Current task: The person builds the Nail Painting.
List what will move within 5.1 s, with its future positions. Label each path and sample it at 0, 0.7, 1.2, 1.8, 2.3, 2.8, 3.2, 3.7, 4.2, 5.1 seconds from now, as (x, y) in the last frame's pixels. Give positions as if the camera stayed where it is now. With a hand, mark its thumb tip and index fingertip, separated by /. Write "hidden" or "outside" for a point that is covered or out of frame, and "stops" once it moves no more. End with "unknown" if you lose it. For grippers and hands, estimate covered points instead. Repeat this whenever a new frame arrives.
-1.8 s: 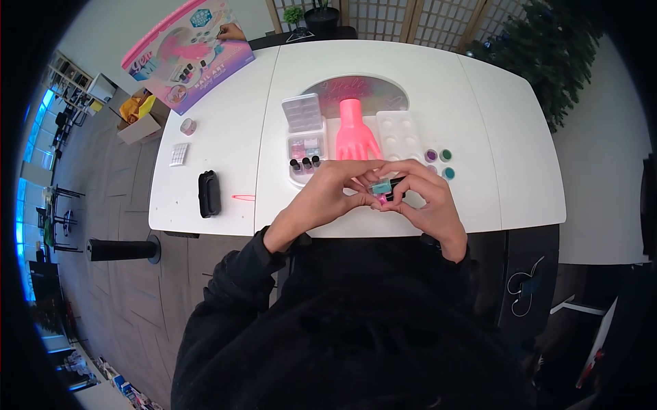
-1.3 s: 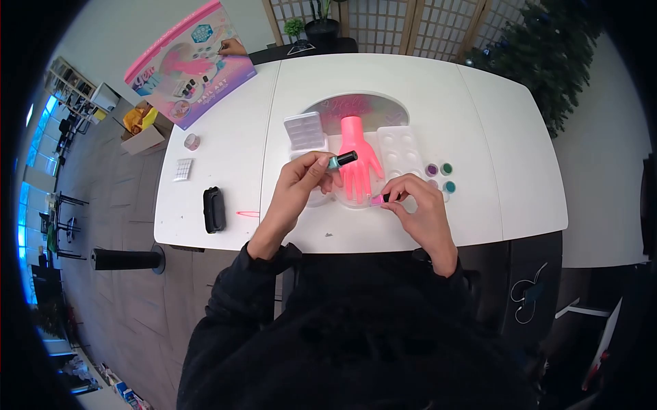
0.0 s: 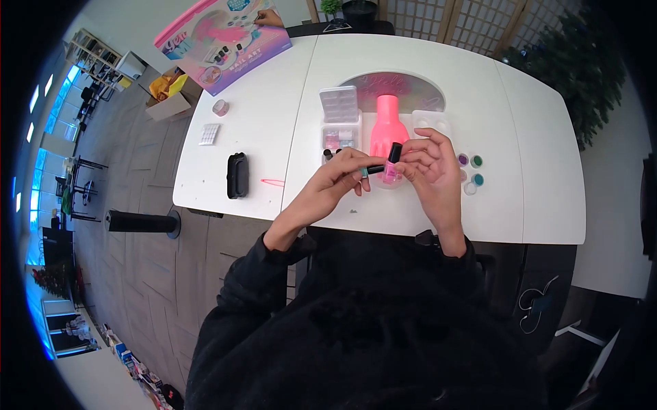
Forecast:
teal nail polish bottle: (371, 170) (366, 173) (378, 169) (377, 171) (371, 170) (357, 165) (350, 164) (346, 164) (340, 164) (340, 164)
pink nail polish bottle: (392, 163) (354, 150) (344, 154) (315, 159) (327, 166) (333, 161) (337, 167) (333, 165) stops
left hand: (361, 168)/(380, 156) (357, 166)/(362, 159) (335, 166)/(337, 148) (325, 162)/(328, 155) (327, 168)/(326, 153) (331, 163)/(328, 150) (326, 167)/(328, 157) (322, 170)/(326, 162) (313, 155)/(310, 121) (358, 161)/(358, 111)
right hand: (396, 161)/(413, 127) (372, 176)/(371, 162) (385, 162)/(380, 152) (393, 162)/(373, 162) (366, 167)/(373, 155) (352, 164)/(357, 148) (341, 166)/(346, 152) (341, 168)/(347, 155) (372, 166)/(380, 154) (466, 166)/(460, 148)

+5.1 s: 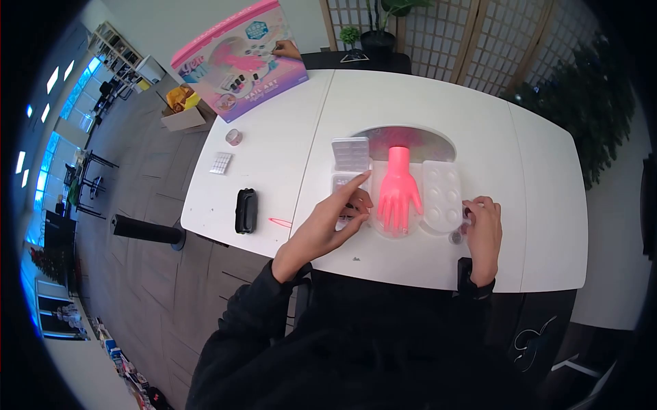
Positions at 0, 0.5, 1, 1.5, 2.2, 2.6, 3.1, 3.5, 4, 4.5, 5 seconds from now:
purple glitter pot: (466, 212) (467, 208) (462, 194) (435, 175) stops
green glitter pot: (482, 213) (482, 213) (482, 213) (482, 213) (482, 213) (482, 213) (482, 213) (482, 213) (478, 211) (455, 181) (452, 180)
left hand: (364, 216)/(369, 169) (396, 214)/(413, 188) (406, 232)/(422, 210) (403, 233)/(421, 210) (402, 231)/(418, 209) (396, 207)/(406, 197) (411, 192)/(413, 182) (409, 193)/(413, 183) (402, 196)/(413, 182) (399, 196)/(409, 189) (403, 196)/(409, 192)
right hand: (471, 220)/(467, 201) (466, 213)/(469, 205) (459, 196)/(464, 186) (436, 176)/(438, 167) (442, 191)/(447, 177) (479, 223)/(482, 206) (465, 243)/(468, 226) (484, 225)/(488, 209) (475, 212)/(476, 197) (450, 185)/(453, 170) (448, 185)/(452, 172)

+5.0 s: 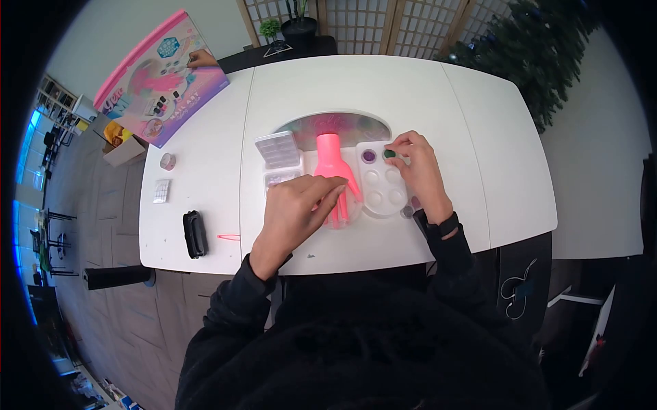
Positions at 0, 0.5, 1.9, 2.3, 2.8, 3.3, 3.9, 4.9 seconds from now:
pink glitter pot: (416, 202) (416, 202) (373, 177) stops
teal glitter pot: (435, 201) (435, 201) hidden (439, 197) (403, 178) (394, 175) stops
white glitter pot: (428, 210) (428, 210) (428, 210) (428, 210) hidden hidden (429, 209) (379, 200)
left hand: (336, 185)/(342, 179) (346, 189)/(345, 186) (344, 189)/(348, 184) (346, 187)/(349, 182) (346, 188)/(349, 182) (346, 191)/(358, 177) (355, 200)/(366, 187) (346, 201)/(360, 188)
right hand: (388, 160)/(389, 145) (419, 202)/(415, 191) (407, 185)/(400, 175) (446, 199)/(438, 189) (401, 183)/(402, 170) (392, 181)/(395, 167) (427, 211)/(429, 198) (376, 203)/(377, 186)

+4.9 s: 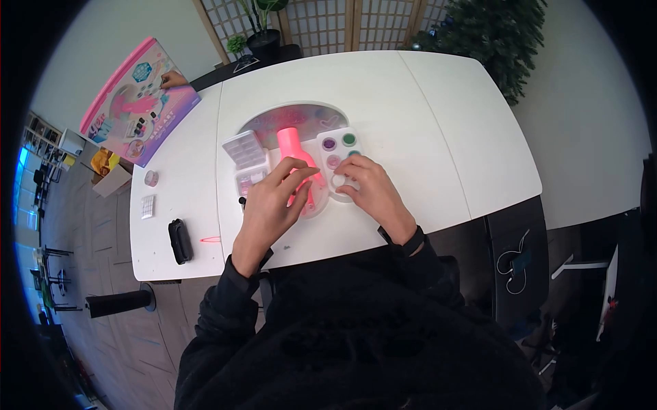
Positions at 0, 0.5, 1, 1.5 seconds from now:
silver glitter pot: (375, 192) (375, 192) (378, 173) (360, 176)
right hand: (340, 186)/(338, 169) (381, 193)/(383, 178) (380, 179)/(383, 167) (360, 180)/(360, 167)

